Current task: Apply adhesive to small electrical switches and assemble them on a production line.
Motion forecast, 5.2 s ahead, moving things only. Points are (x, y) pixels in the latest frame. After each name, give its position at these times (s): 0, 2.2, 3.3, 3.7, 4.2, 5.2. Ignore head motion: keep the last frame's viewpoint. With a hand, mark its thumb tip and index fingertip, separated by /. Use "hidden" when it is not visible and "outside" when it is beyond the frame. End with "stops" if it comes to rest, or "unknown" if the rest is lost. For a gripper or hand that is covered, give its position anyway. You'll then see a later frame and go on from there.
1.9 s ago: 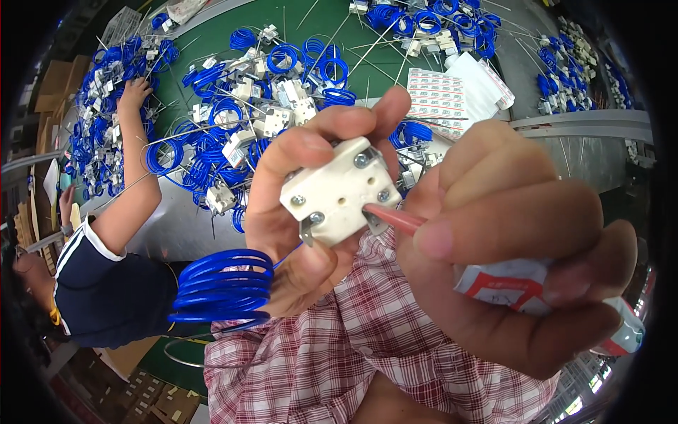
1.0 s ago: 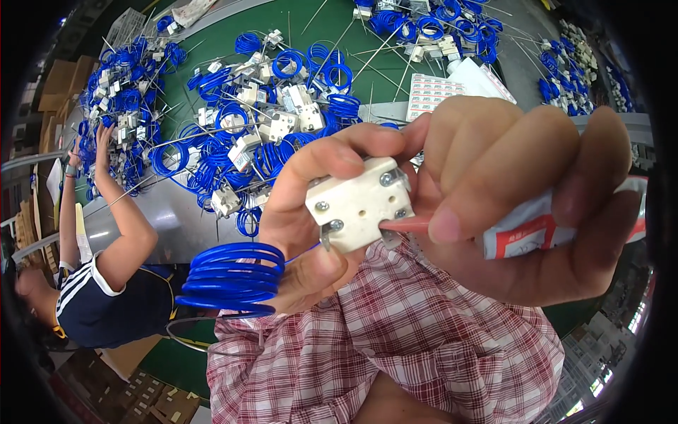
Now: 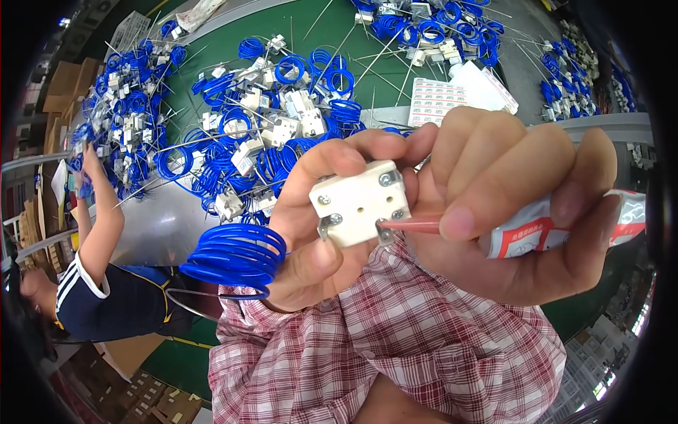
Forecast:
red and white adhesive tube: (535, 230) (607, 239) (580, 141) (575, 136) (577, 132) (575, 122)
white switch with blue coil: (360, 204) (281, 190) hidden hidden hidden hidden
white switch with blue coil: hidden hidden (158, 135) (158, 135) (158, 139) (142, 123)
left hand: (320, 282)/(360, 152) (209, 217)/(263, 127) (109, 133)/(104, 145) (100, 113)/(108, 109) (159, 139)/(148, 128) (146, 133)/(131, 119)
right hand: (635, 231)/(573, 230) (624, 240)/(610, 200) (588, 130)/(572, 108) (584, 125)/(565, 104) (581, 124)/(564, 101) (582, 108)/(563, 93)

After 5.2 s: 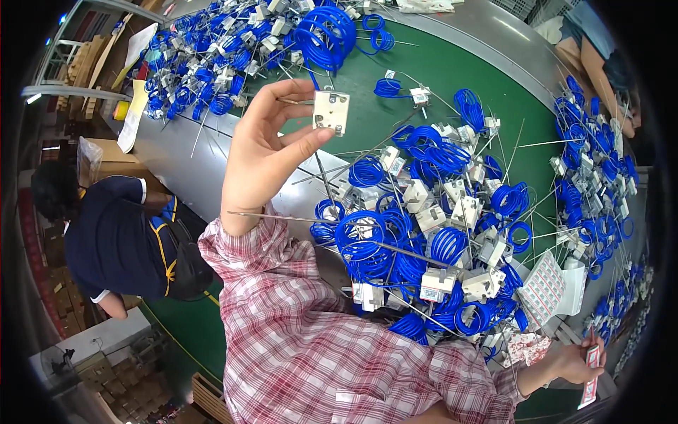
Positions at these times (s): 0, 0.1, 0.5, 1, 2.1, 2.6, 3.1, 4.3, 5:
red and white adhesive tube: (591, 371) (591, 372) (591, 372) (590, 378) outside hidden outside outside outside
white switch with blue coil: (331, 112) (333, 114) (272, 91) hidden hidden hidden hidden hidden hidden
white switch with blue coil: hidden hidden hidden hidden (96, 180) (466, 403) outside (496, 407) (490, 421)
left hand: (330, 134)/(313, 86) (331, 136)/(313, 87) (268, 97)/(263, 76) (298, 28)/outside (111, 208)/(93, 187) (452, 410)/(492, 384) (452, 414)/(514, 414) (480, 380)/(524, 396) (469, 399)/(512, 409)
right hand: (600, 370)/(603, 349) (600, 370)/(603, 349) (599, 372)/(604, 351) (596, 377)/(602, 357) outside/(567, 422) unknown

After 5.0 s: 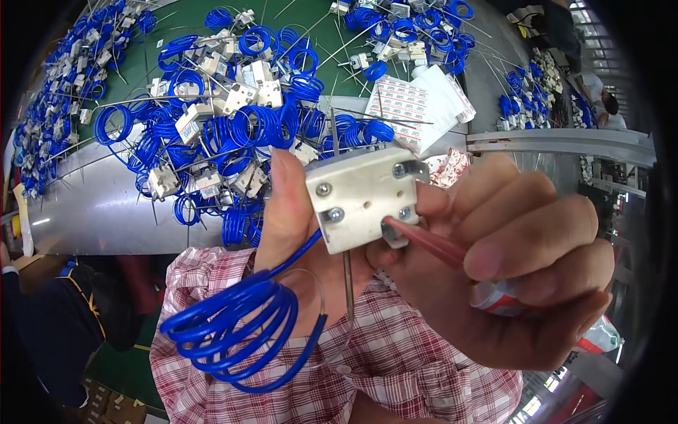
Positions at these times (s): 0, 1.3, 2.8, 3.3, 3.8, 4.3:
red and white adhesive tube: (519, 300) (528, 288) (552, 284) (589, 183) (560, 141) (466, 86)
white switch with blue coil: (363, 198) (359, 203) (369, 202) (48, 196) (63, 172) hidden
left hand: (230, 158)/(396, 163) (251, 164)/(387, 148) (213, 162)/(391, 159) (32, 217)/(46, 167) (57, 175)/(62, 172) outside
right hand: (601, 327)/(520, 314) (625, 295)/(534, 292) (618, 297)/(558, 296) (623, 160)/(592, 157) (573, 113)/(552, 116) (477, 69)/(469, 72)

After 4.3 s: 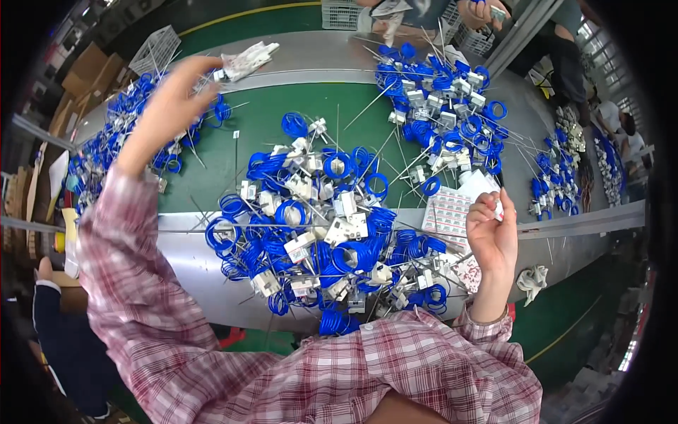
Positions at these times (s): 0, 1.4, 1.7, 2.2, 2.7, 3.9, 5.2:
red and white adhesive tube: (497, 209) (554, 251) (544, 382) (514, 405) (514, 395) stops
white switch with blue coil: hidden (75, 228) (442, 404) (464, 419) (462, 379) (468, 357) (462, 360)
left hand: (209, 86)/(213, 68) (70, 285)/(75, 186) (379, 382)/(414, 310) (400, 408)/(450, 320) (377, 359)/(437, 299) (393, 324)/(446, 289) (382, 307)/(452, 290)
right hand: (506, 191)/(500, 196) (556, 226)/(546, 237) (579, 367)/(552, 381) (552, 406)/(510, 411) (558, 402)/(515, 406) (532, 404)/(508, 382) (544, 401)/(509, 393)

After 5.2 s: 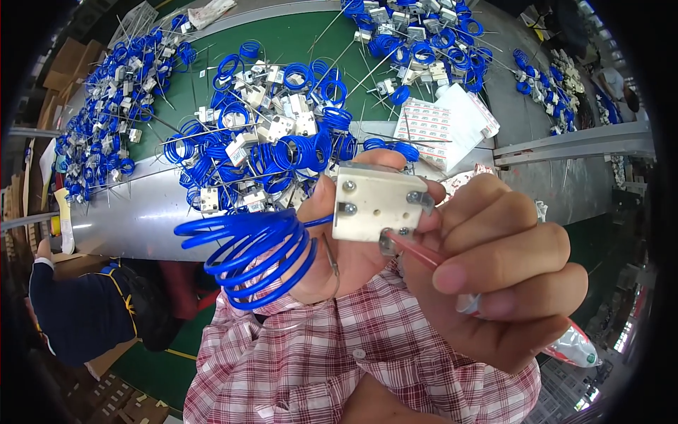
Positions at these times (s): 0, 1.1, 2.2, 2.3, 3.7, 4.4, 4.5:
red and white adhesive tube: (509, 318) (601, 206) (596, 222) (595, 222) (456, 354) (427, 356) (432, 357)
white switch with blue coil: (378, 206) (121, 192) hidden hidden (118, 248) stops
white switch with blue coil: hidden hidden (105, 94) (91, 107) (337, 248) (344, 252) (348, 252)
left hand: (292, 163)/(382, 137) (113, 197)/(117, 194) (112, 97)/(98, 86) (98, 108)/(85, 99) (254, 209)/(357, 239) (264, 205)/(361, 240) (266, 203)/(362, 241)
right hand: (565, 339)/(497, 309) (611, 161)/(590, 145) (607, 181)/(586, 175) (607, 182)/(586, 175) (495, 368)/(426, 344) (484, 378)/(408, 345) (485, 379)/(410, 345)

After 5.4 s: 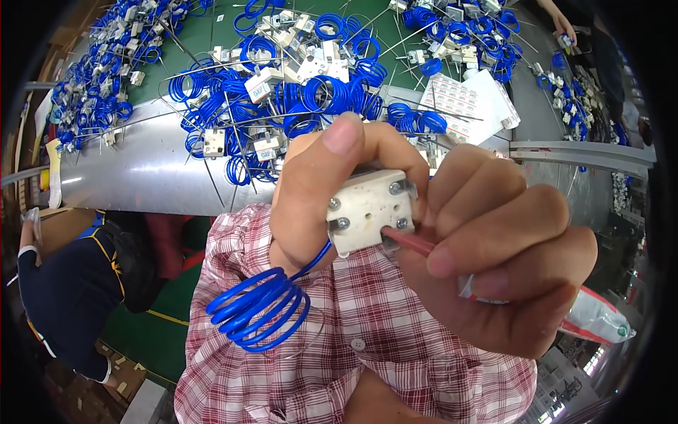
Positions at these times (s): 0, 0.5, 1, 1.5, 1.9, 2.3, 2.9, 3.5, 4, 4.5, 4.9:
red and white adhesive tube: (524, 297) (532, 282) (532, 285) (551, 265) (601, 191) (605, 219) (520, 227) (501, 191) (505, 207) (551, 252) (560, 256)
white switch with blue coil: (369, 211) (367, 216) (363, 207) (359, 197) (102, 141) (117, 131) (117, 131) hidden hidden hidden hidden
red-stained white rag: (487, 181) (487, 181) (487, 181) (487, 181) (487, 181) (487, 181) (487, 181) (487, 181) (491, 182) (502, 180) (507, 197)
left hand: (319, 95)/(416, 188) (342, 103)/(415, 194) unknown
right hand: (576, 315)/(496, 294) (578, 297)/(497, 283) (578, 300)/(503, 285) (612, 247)/(551, 259) (612, 172)/(596, 178) (614, 201)/(603, 212) (521, 205)/(514, 198) (485, 182)/(480, 185) (502, 191)/(498, 194) (557, 234)/(550, 232) (567, 236)/(558, 232)

